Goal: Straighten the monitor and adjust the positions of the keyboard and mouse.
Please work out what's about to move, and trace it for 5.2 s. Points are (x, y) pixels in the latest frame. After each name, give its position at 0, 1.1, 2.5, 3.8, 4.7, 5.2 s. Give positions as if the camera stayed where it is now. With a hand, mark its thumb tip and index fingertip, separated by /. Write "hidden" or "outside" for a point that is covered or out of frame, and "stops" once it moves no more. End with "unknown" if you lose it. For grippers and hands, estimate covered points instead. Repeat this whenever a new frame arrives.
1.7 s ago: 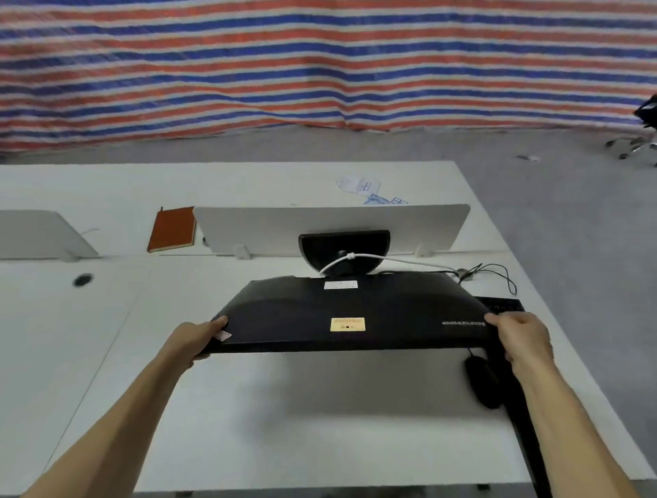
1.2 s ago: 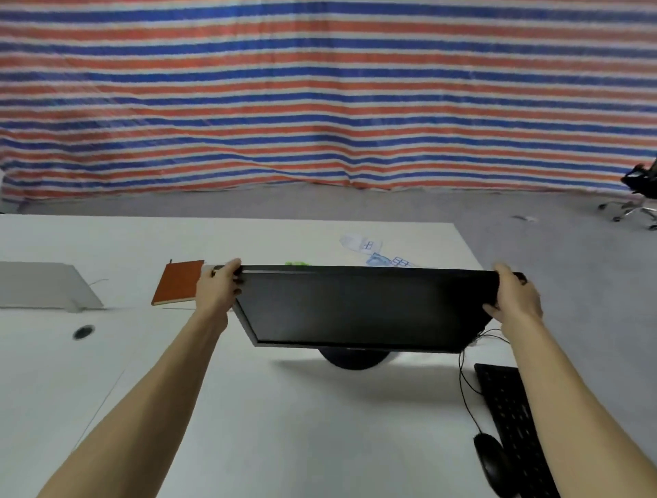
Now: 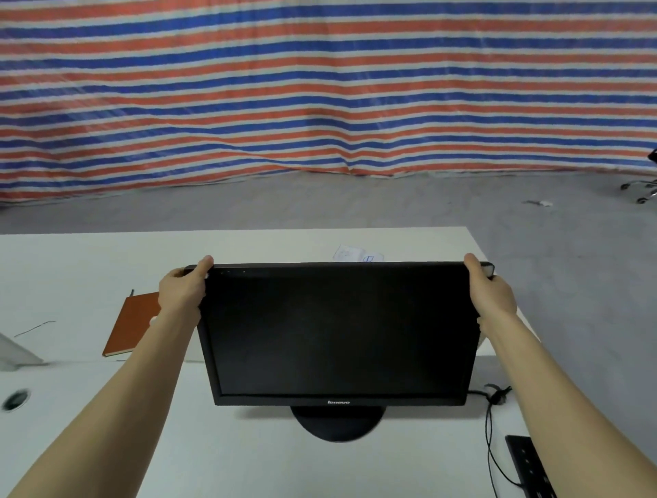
black keyboard: (534, 472) outside outside outside outside outside
left hand: (209, 254)/(202, 269) outside outside outside (455, 450)/(451, 454) (476, 453)/(471, 453)
right hand: (470, 255)/(473, 279) outside outside/(415, 472) outside (528, 395)/(529, 401) (512, 380)/(518, 367)

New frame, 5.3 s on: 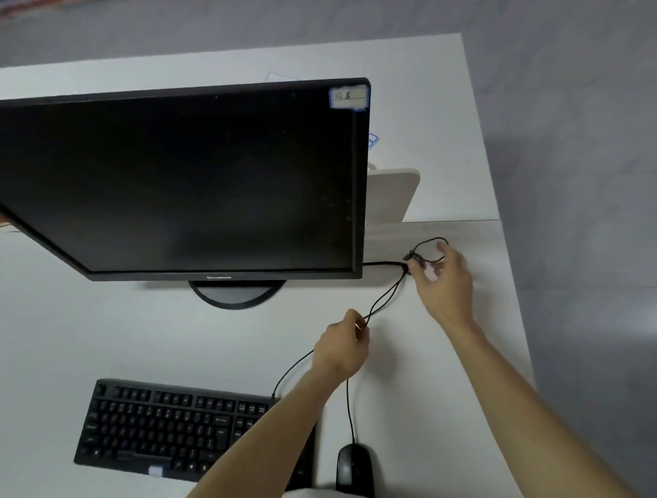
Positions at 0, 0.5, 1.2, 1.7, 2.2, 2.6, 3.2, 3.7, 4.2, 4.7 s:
black keyboard: (198, 434) (198, 434) (198, 434) (198, 434) (191, 445) (187, 444) (204, 422) (216, 410) (225, 412) (231, 413)
black wired mouse: (354, 471) (354, 471) (354, 471) (354, 471) (354, 471) (369, 466) (400, 441) (397, 437) (394, 442) (372, 459)
thin black keyboard and mouse cables: (383, 300) (377, 303) (383, 295) (375, 306) (346, 328) stops
left hand: (364, 327)/(362, 326) (335, 340)/(340, 334) (353, 329)/(356, 324) (337, 343)/(343, 327) (251, 460)/(250, 412) (221, 494)/(232, 431) (230, 466)/(244, 411) (239, 463)/(252, 405) (246, 468)/(260, 411) (176, 373)/(170, 344)
right hand: (415, 263)/(435, 248) (424, 256)/(429, 275) (437, 256)/(455, 242) (422, 265)/(424, 267) (351, 407)/(367, 387) (343, 479)/(381, 449) (380, 451)/(416, 426) (379, 446)/(413, 418) (373, 449)/(405, 417) (277, 370)/(309, 348)

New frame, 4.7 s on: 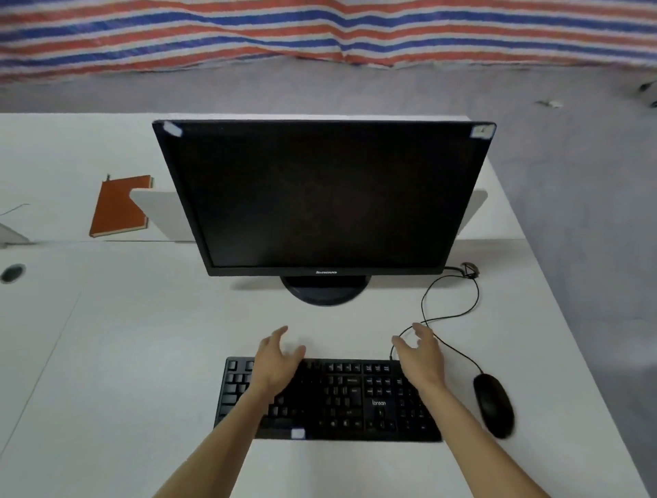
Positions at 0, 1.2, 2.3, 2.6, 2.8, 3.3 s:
black Lenovo monitor: (325, 197) (336, 214) (331, 212) (332, 219) (332, 228) (332, 219)
left hand: (303, 346)/(286, 326) (225, 257)/(219, 272) (346, 335)/(335, 298) (345, 338)/(336, 297) (345, 336)/(336, 296) (328, 329)/(326, 304)
right hand: (396, 336)/(413, 323) (439, 265)/(415, 275) (316, 146)/(347, 144) (318, 156)/(349, 155) (319, 175)/(350, 169) (331, 171)/(348, 137)

